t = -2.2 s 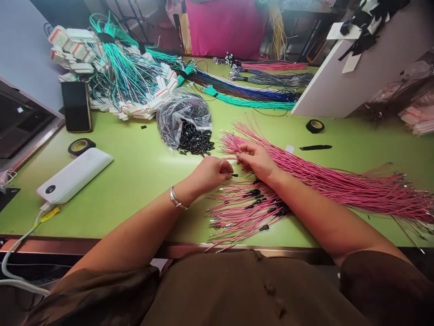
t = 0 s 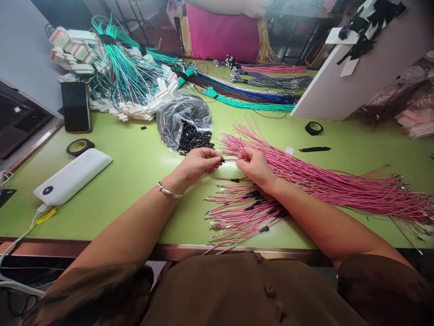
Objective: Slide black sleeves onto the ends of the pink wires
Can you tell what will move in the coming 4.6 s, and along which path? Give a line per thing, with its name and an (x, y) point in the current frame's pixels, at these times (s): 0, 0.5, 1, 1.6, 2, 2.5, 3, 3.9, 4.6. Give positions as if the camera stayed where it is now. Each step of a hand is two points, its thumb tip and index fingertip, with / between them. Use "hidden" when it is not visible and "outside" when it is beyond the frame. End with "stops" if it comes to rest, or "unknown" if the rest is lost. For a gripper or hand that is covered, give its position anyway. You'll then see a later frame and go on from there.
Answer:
pink wire: (231, 160) (231, 160) (232, 163) (238, 163) (231, 170) (229, 172) hidden hidden hidden
small black sleeve: (222, 160) (224, 162) (229, 164) (232, 165) (238, 169) (236, 173) hidden hidden hidden
left hand: (226, 160)/(222, 159) (229, 162)/(224, 161) (234, 166)/(232, 164) (234, 169)/(230, 167) (230, 174)/(225, 177) (227, 180)/(222, 182) (204, 160)/(202, 164) (225, 160)/(222, 157) (225, 161)/(223, 157)
right hand: (238, 162)/(242, 163) (236, 162)/(241, 164) (233, 166)/(238, 167) (235, 155)/(238, 160) (239, 176)/(241, 177) (238, 180)/(240, 181) (232, 165)/(234, 166) (238, 155)/(248, 161) (238, 158)/(248, 163)

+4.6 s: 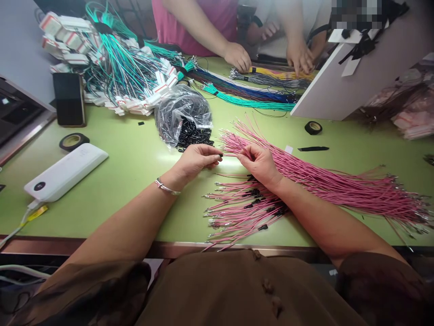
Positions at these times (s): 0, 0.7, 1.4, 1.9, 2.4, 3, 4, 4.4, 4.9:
pink wire: (231, 155) (239, 165) (237, 174) hidden hidden hidden hidden hidden hidden
small black sleeve: (220, 157) (236, 167) (236, 176) hidden hidden hidden hidden hidden hidden
small black sleeve: hidden hidden hidden hidden (204, 154) (216, 149) (217, 156) (221, 157) (224, 158)
left hand: (225, 159)/(223, 155) (234, 171)/(239, 154) (229, 178)/(234, 172) (200, 150)/(205, 149) (199, 156)/(206, 156) (216, 153)/(217, 148) (222, 154)/(216, 151) (224, 152)/(218, 152) (228, 156)/(222, 155)
right hand: (238, 156)/(248, 161) (237, 152)/(243, 161) (240, 167)/(244, 170) (238, 159)/(241, 158) (236, 159)/(240, 162) (239, 163)/(242, 165) stops

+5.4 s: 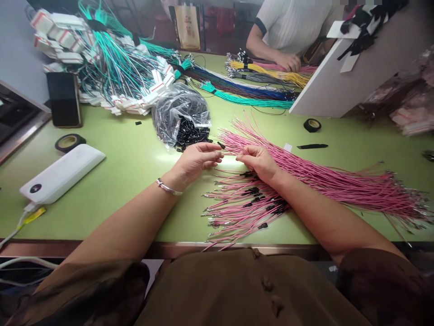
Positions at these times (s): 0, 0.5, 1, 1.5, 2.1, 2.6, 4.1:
small black sleeve: (221, 145) (224, 151) (223, 153) (225, 152) (229, 154) (232, 165) hidden
left hand: (225, 153)/(220, 148) (231, 155)/(226, 153) (232, 155)/(224, 158) (230, 149)/(228, 150) (237, 158)/(234, 158) (243, 170)/(242, 171) (200, 154)/(201, 157)
right hand: (236, 158)/(244, 162) (233, 159)/(244, 165) (235, 157)/(242, 164) (232, 156)/(246, 164) (233, 155)/(239, 164) (227, 160)/(228, 161) (233, 160)/(236, 163)

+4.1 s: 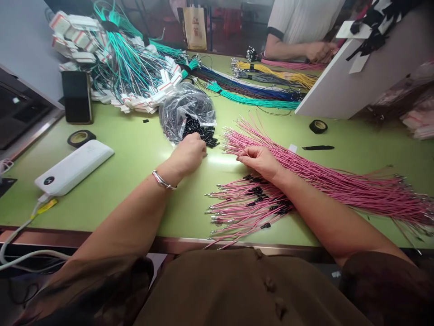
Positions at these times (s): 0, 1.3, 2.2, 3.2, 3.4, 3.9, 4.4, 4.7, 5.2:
small black sleeve: (205, 150) (231, 158) (246, 162) hidden hidden hidden hidden hidden hidden
small black sleeve: hidden hidden hidden hidden (206, 144) (228, 156) (231, 162) (233, 157) (236, 163)
left hand: (204, 152)/(205, 155) (235, 155)/(227, 155) (233, 165)/(232, 160) (206, 149)/(207, 151) (205, 146)/(208, 148) (227, 161)/(227, 159) (229, 163)/(231, 162) (232, 161)/(232, 159) (236, 166)/(237, 164)
right hand: (237, 159)/(240, 162) (238, 160)/(245, 165) (243, 168)/(242, 169) (239, 158)/(242, 158) (238, 157)/(243, 158) (240, 156)/(246, 158) (239, 163)/(243, 164) (238, 161)/(243, 161) (235, 162)/(242, 165)

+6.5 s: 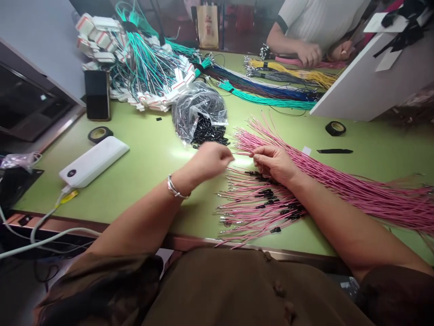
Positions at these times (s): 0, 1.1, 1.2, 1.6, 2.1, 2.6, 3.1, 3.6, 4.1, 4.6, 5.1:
pink wire: (245, 155) (246, 157) (246, 156) (246, 155) (249, 160) (254, 161) (247, 173) hidden hidden hidden hidden
small black sleeve: hidden (233, 154) (233, 154) (237, 155) (247, 161) (249, 162) (255, 173) hidden hidden hidden hidden
small black sleeve: hidden hidden hidden hidden hidden hidden hidden hidden (221, 143) (232, 151) (234, 152)
left hand: (228, 159)/(231, 164) (238, 150)/(234, 149) (236, 151)/(234, 149) (237, 154)/(235, 152) (250, 162)/(245, 160) (247, 165)/(244, 159) (244, 174)/(246, 175) (217, 149)/(215, 150) (222, 147)/(222, 147) (238, 149)/(232, 150) (238, 151)/(233, 151)
right hand: (252, 155)/(251, 155) (251, 159)/(253, 166) (250, 160)/(253, 166) (251, 159)/(254, 165) (248, 158)/(251, 165) (253, 151)/(254, 154) (259, 171)/(255, 169) (249, 156)/(246, 159) (250, 160)/(252, 163) (252, 160)/(254, 163) (254, 160)/(254, 163)

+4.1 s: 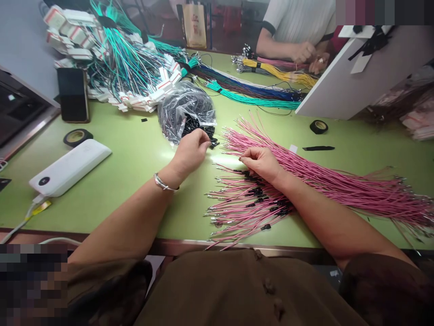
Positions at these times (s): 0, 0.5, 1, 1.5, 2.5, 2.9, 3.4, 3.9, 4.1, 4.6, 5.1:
pink wire: (235, 158) (236, 155) (234, 155) (237, 161) (231, 162) (240, 170) (238, 174) hidden hidden hidden hidden
small black sleeve: (210, 143) (221, 151) (223, 152) (235, 162) hidden hidden hidden hidden hidden hidden hidden
pink wire: hidden hidden hidden hidden hidden hidden hidden (235, 154) (231, 158) (231, 167) (236, 151)
left hand: (211, 147)/(211, 147) (227, 149)/(221, 150) (227, 151)/(223, 151) (238, 162)/(237, 160) (231, 160)/(232, 154) (227, 172)/(229, 174) (239, 177)/(232, 181) (258, 196)/(248, 200) (263, 212)/(252, 211) (210, 148)/(212, 147) (219, 145)/(215, 145)
right hand: (239, 160)/(241, 163) (241, 159)/(243, 162) (243, 159)/(244, 162) (239, 165)/(239, 169) (231, 173)/(232, 171) (252, 172)/(252, 174) (244, 179)/(245, 178) (244, 157)/(237, 158) (237, 158)/(237, 158) (234, 166)/(236, 166) (241, 153)/(242, 154)

